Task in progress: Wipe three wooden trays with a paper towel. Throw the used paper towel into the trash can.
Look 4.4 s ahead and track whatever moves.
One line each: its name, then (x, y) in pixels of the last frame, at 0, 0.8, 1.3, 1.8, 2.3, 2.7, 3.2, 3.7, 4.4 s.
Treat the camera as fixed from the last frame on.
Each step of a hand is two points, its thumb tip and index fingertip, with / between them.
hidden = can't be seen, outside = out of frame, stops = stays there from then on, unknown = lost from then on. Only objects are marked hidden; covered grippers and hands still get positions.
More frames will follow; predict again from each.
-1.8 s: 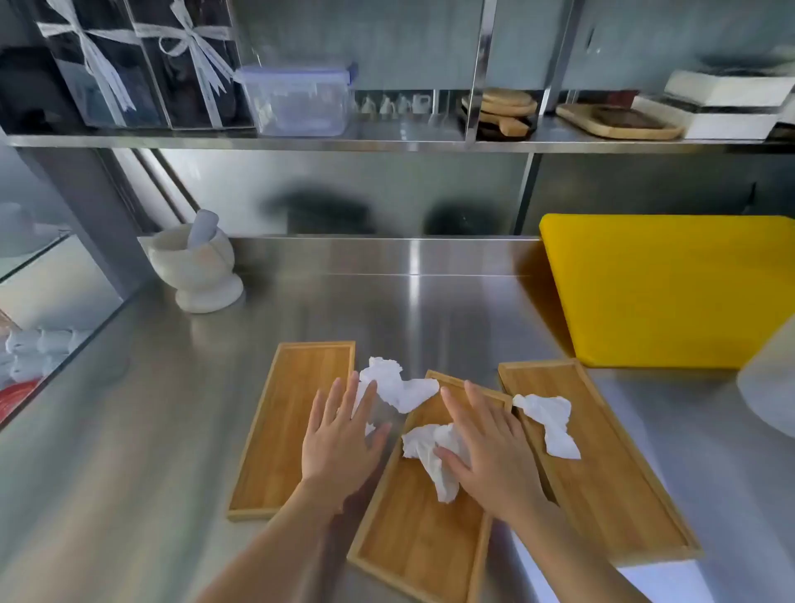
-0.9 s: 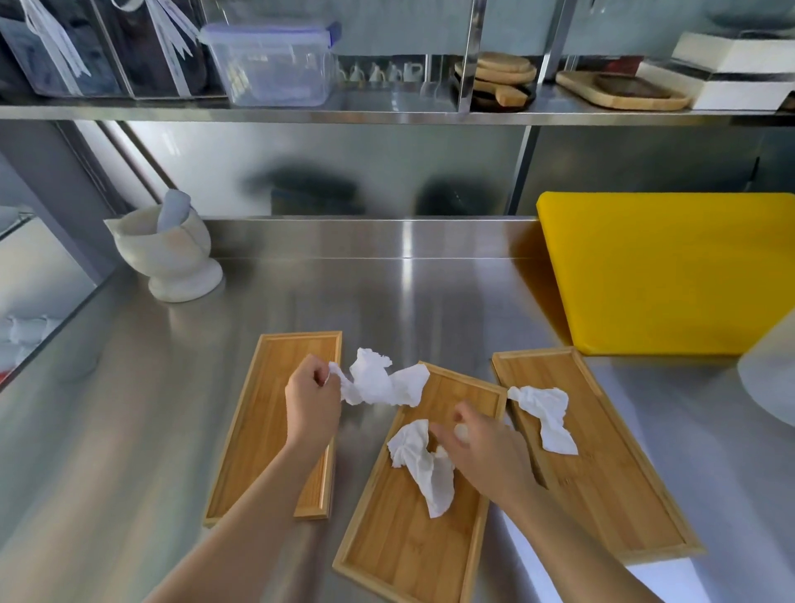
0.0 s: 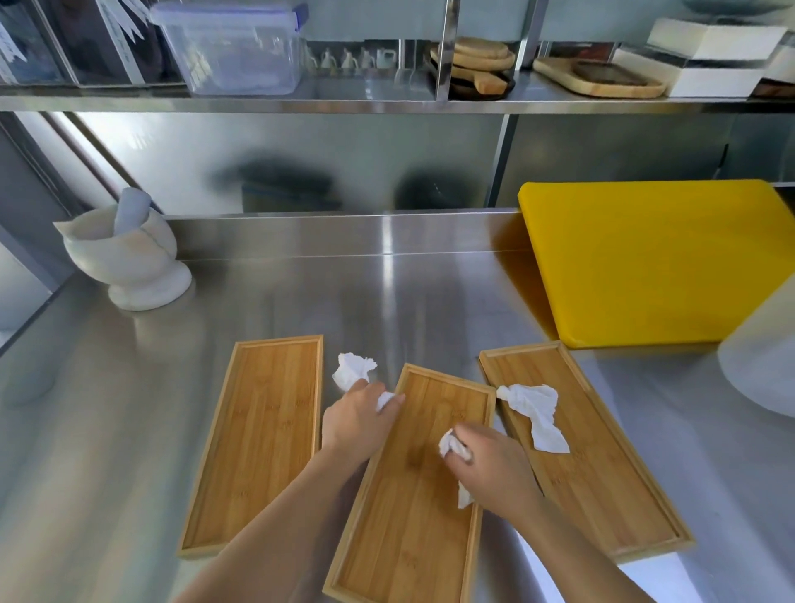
crumpled white paper towel: (359, 375) (367, 387) (403, 416) (537, 518) outside outside outside outside outside
crumpled white paper towel: (456, 458) (521, 408) (571, 441) outside outside outside outside outside outside
crumpled white paper towel: (537, 413) (528, 412) (571, 445) outside outside outside outside outside outside
left hand: (398, 388)/(385, 398) (363, 382)/(361, 376) (417, 377)/(403, 401) (569, 469)/(547, 487) outside outside outside outside outside
right hand: (442, 444)/(456, 460) (529, 413)/(526, 397) (561, 418)/(565, 404) (766, 586)/(758, 559) outside outside outside outside outside

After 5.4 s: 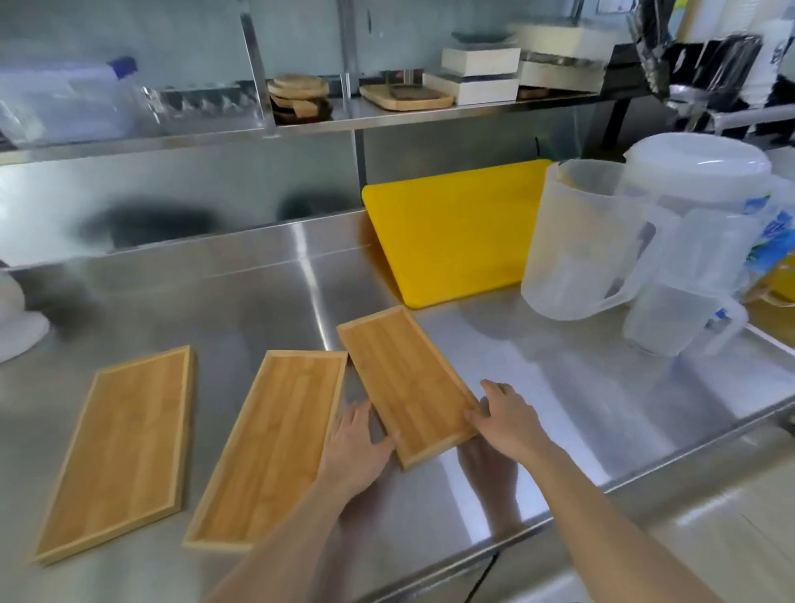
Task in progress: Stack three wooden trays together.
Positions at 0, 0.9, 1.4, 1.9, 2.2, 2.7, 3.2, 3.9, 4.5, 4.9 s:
wooden tray: (124, 448) (124, 448) (124, 448) (124, 448) (124, 448) (124, 448) (124, 448) (124, 448) (130, 437) (141, 447)
wooden tray: (273, 444) (273, 444) (273, 444) (273, 444) (273, 444) (261, 539) (286, 487) (202, 495) stops
wooden tray: (407, 382) (397, 372) (309, 391) (280, 429) (279, 433) (279, 426) (305, 394) (295, 397) stops
left hand: (397, 426)/(366, 393) (360, 392)/(363, 399) (244, 418)/(249, 443) (210, 472)/(190, 511) (223, 495)/(215, 461) (235, 535)/(219, 522) (276, 488)/(262, 478) (239, 481)/(228, 457) (89, 490)/(72, 500) (82, 494)/(96, 511)
right hand: (468, 406)/(481, 383) (443, 389)/(447, 396) (333, 430)/(339, 440) (301, 472)/(310, 477) (287, 481)/(315, 458) (290, 533)/(300, 507) (346, 463)/(351, 455) (292, 450)/(311, 432) (112, 484)/(175, 440) (174, 448)/(194, 433)

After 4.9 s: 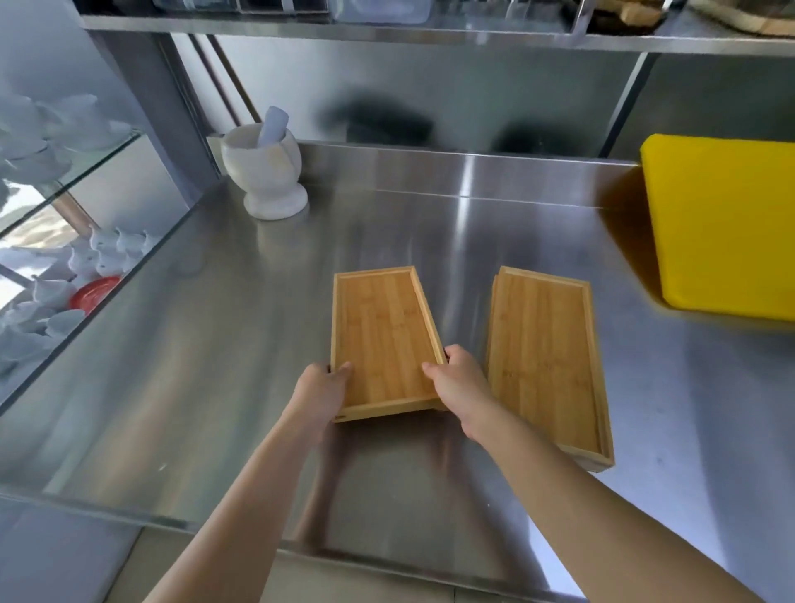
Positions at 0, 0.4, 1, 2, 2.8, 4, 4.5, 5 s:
wooden tray: (383, 339) (470, 297) (552, 345) (552, 352) (553, 349) (546, 350) stops
wooden tray: (584, 464) (584, 464) (584, 464) (587, 465) (597, 444) (580, 373) (587, 392) (594, 428)
wooden tray: (547, 361) (547, 361) (547, 361) (547, 448) stops
left hand: (345, 361)/(345, 378) (421, 313)/(420, 343) (495, 355)/(491, 384) (510, 436)/(507, 425) (528, 329)/(512, 330) (505, 307)/(502, 309) (508, 327)/(497, 332) (500, 368)/(486, 356)
right hand: (426, 358)/(434, 349) (526, 328)/(531, 314) (610, 393)/(607, 396) (592, 457)/(597, 447) (600, 372)/(586, 362) (592, 327)/(584, 318) (600, 349)/(586, 344) (596, 375)/(586, 366)

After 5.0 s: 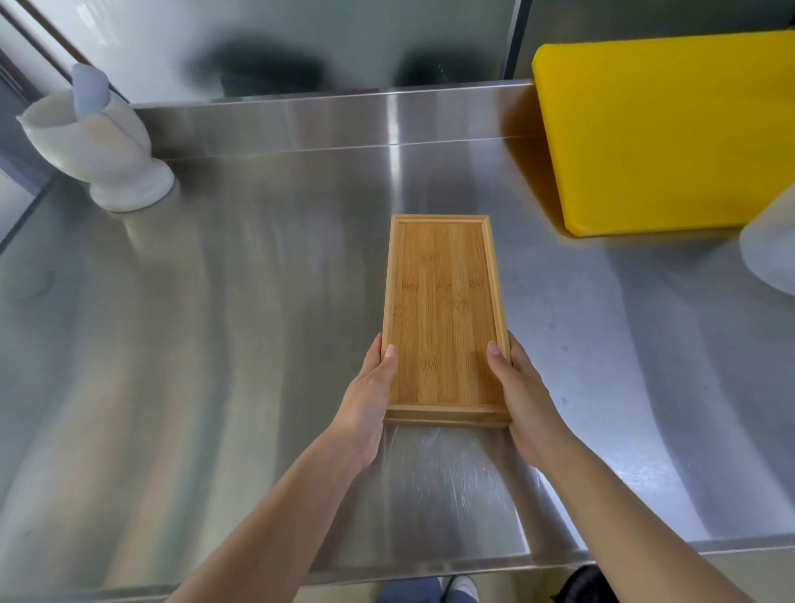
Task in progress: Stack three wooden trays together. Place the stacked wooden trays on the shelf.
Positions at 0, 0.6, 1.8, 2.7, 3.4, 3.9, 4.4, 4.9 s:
wooden tray: (443, 311) (445, 311) (464, 321) outside outside outside outside outside
wooden tray: (447, 423) (445, 424) (476, 434) outside outside outside outside outside
wooden tray: (447, 416) (445, 416) (474, 417) outside outside outside outside outside
left hand: (394, 344)/(386, 330) (404, 358)/(397, 356) (413, 373)/(413, 377) outside outside outside outside outside
right hand: (486, 335)/(486, 321) (481, 357)/(484, 340) (533, 360)/(512, 364) outside outside outside outside outside

